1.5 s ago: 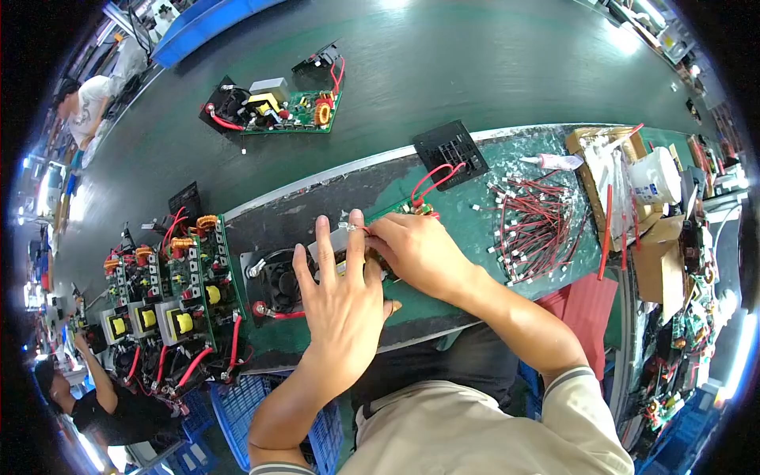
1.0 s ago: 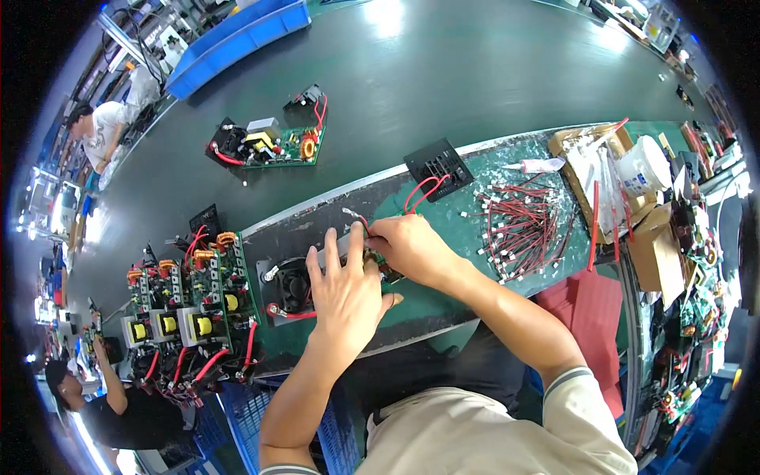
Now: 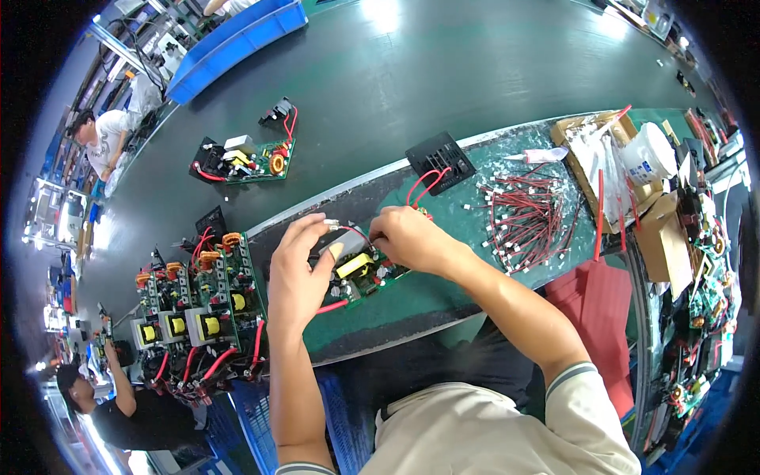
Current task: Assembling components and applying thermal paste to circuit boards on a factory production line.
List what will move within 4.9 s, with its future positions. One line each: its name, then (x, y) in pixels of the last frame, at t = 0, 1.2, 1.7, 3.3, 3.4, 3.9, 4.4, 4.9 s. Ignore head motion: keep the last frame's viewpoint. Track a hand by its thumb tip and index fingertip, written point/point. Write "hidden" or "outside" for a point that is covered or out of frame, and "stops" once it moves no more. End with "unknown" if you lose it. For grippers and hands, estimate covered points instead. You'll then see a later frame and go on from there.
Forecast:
black vented socket panel: (441, 163) (441, 163) (441, 163) (440, 168) (442, 170) (471, 204) (443, 191) (442, 187)
green circuit board with fan: (242, 162) (208, 179) (240, 158) (276, 151) stops
left hand: (330, 248)/(326, 227) (262, 161)/(248, 150) (286, 131)/(284, 126) (389, 222)/(392, 215) (388, 220)/(391, 213) (414, 225)/(418, 211) (426, 231)/(432, 216) (411, 232)/(423, 215)
right hand: (380, 242)/(375, 238) (390, 240)/(387, 222) (448, 177)/(446, 158) (437, 140)/(451, 127) (437, 147)/(449, 134) (476, 216)/(482, 181) (451, 212)/(446, 203) (449, 216)/(446, 205)

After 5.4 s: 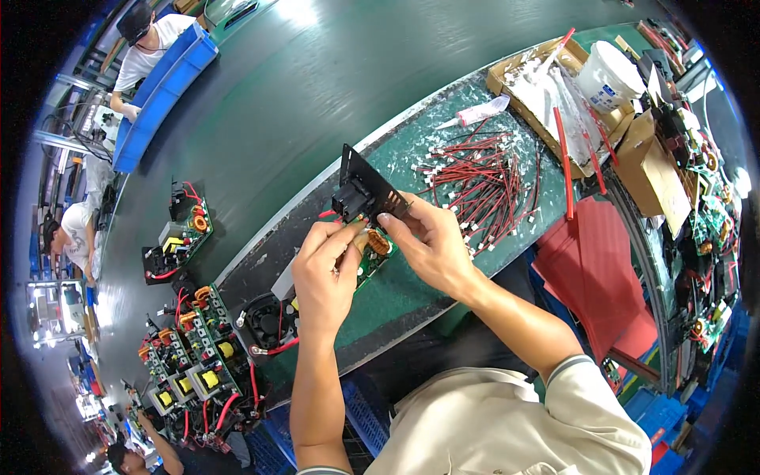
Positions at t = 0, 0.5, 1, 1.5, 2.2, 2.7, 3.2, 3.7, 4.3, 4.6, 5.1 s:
black vented socket panel: (367, 190) (363, 192) (357, 198) (368, 180) (368, 180) (357, 177) (352, 185) (348, 185) (359, 176) (385, 189) (387, 188)
left hand: (353, 244)/(359, 223) (356, 243)/(359, 225) (354, 240)/(356, 228) (345, 235)/(336, 210) (359, 265)/(363, 249) (341, 229)/(343, 213) (344, 232)/(346, 213) (344, 232)/(345, 217) (350, 260)/(314, 226) (359, 290)/(309, 254) (361, 285)/(322, 245)
right hand: (381, 221)/(376, 206) (381, 223)/(375, 197) (380, 232)/(373, 199) (405, 175)/(424, 136) (372, 257)/(377, 261) (371, 212)/(370, 204) (378, 219)/(369, 193) (378, 222)/(368, 192) (382, 209)/(403, 197) (387, 214)/(411, 226) (384, 272)/(357, 236)

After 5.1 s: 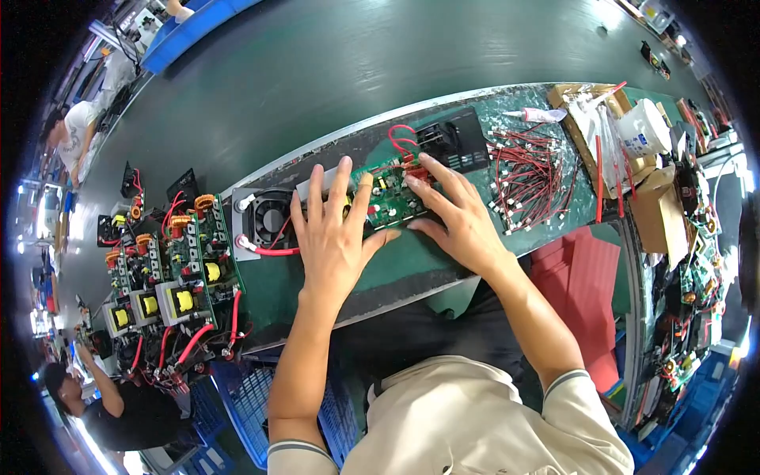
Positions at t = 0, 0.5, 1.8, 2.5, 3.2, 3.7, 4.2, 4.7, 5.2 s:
red paste applicator stick: (600, 178) (600, 178) (600, 178) (625, 152) (628, 186) (638, 179) (650, 182) (546, 236) (520, 240)
left hand: (389, 234)/(367, 178) (400, 227)/(353, 173) (379, 207)/(351, 158) (313, 141)/(311, 128) (301, 150)/(300, 139) (301, 152)/(301, 141) (303, 155)/(303, 144) (370, 169)/(353, 141) (366, 165)/(352, 144)
right hand: (418, 226)/(410, 179) (417, 227)/(406, 183) (399, 208)/(400, 175) (632, 176)/(635, 161) (614, 165)/(616, 161) (618, 161)/(618, 155) (626, 175)/(623, 161) (516, 229)/(512, 209) (463, 227)/(457, 217)

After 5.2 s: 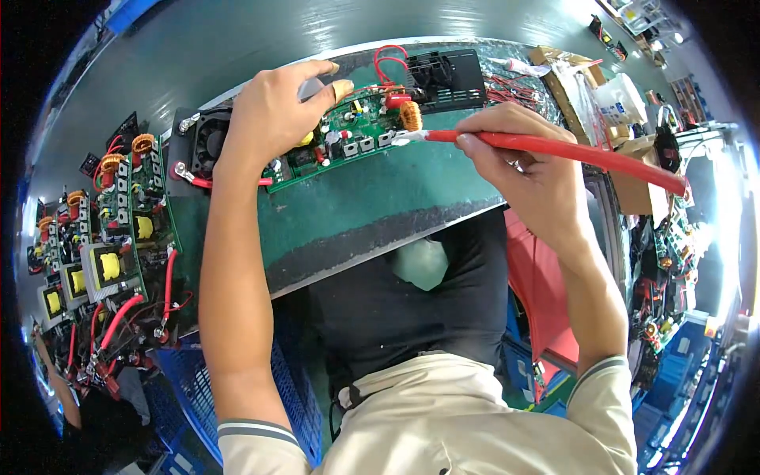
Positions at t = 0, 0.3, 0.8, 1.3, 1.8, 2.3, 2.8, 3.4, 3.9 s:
red paste applicator stick: (552, 146) (540, 141) (518, 156) (593, 98) (552, 149) (517, 157) (667, 134) (590, 151) (587, 135)
left hand: (343, 87)/(325, 70) (341, 84)/(330, 67) (351, 84)/(333, 66) (347, 83)/(328, 65) (339, 81)/(327, 64) (341, 86)/(330, 69) (335, 88)/(326, 70) (330, 99)/(320, 79) (301, 139)/(318, 67)
right hand: (470, 143)/(464, 130) (460, 138)/(451, 128) (428, 150)/(424, 137) (549, 92)/(542, 73) (477, 148)/(464, 123) (429, 157)/(412, 138) (636, 105)/(641, 86) (586, 125)/(585, 110) (452, 186)/(432, 156)

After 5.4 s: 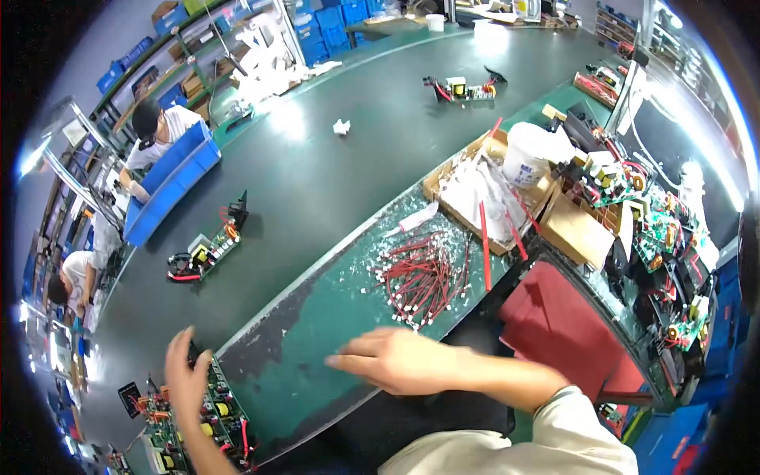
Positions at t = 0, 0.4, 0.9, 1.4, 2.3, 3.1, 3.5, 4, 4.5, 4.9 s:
green circuit board with fan: (463, 89) (463, 89) (456, 97) (426, 144) (301, 358) (264, 376) (264, 376) (305, 371) (274, 358) (284, 400)
left hand: (203, 356)/(188, 330) (298, 290)/(286, 270) (300, 320)/(291, 308) (306, 308)/(297, 296) (246, 309)/(273, 300) (249, 330)/(244, 330) (260, 341)/(243, 315) (307, 381)/(323, 340) (264, 363)/(245, 283) (295, 398)/(280, 337)
right hand: (366, 379)/(334, 359) (335, 332)/(297, 328) (408, 111)/(417, 98) (434, 52)/(429, 53) (383, 404)/(352, 390) (303, 474)/outside (354, 433)/(325, 402) (368, 409)/(339, 395) (277, 360)/(263, 352) (251, 324)/(212, 341)

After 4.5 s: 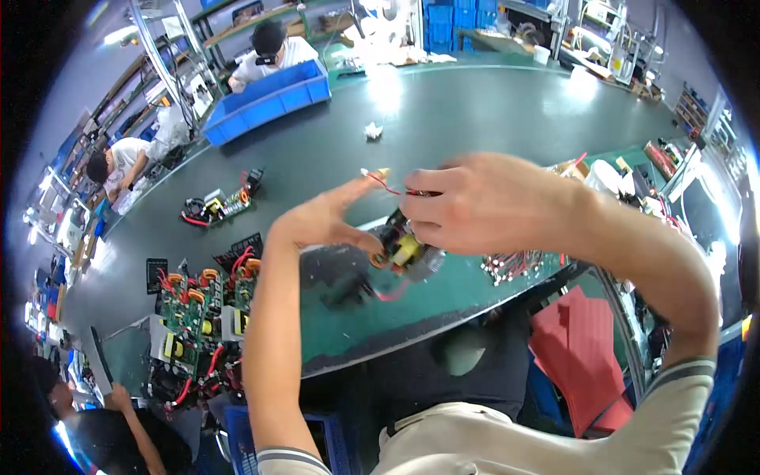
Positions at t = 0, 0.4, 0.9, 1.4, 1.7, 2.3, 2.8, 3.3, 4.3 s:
green circuit board with fan: (407, 247) (421, 279) (405, 262) (406, 254) stops
left hand: (380, 256)/(388, 183) (425, 283)/(418, 232) (397, 257)/(387, 250) (356, 265)/(348, 246) (370, 257)/(377, 241) (373, 228)/(381, 221) (351, 195)/(365, 192) (341, 206)/(351, 197) (364, 207)/(376, 205)
right hand: (448, 230)/(440, 219) (467, 183)/(420, 183) (394, 201)/(395, 195) (415, 217)/(415, 202) (354, 343)/(355, 322) (338, 376)/(298, 403) (367, 324)/(330, 330) (352, 286)/(320, 295) (368, 262)/(361, 265)

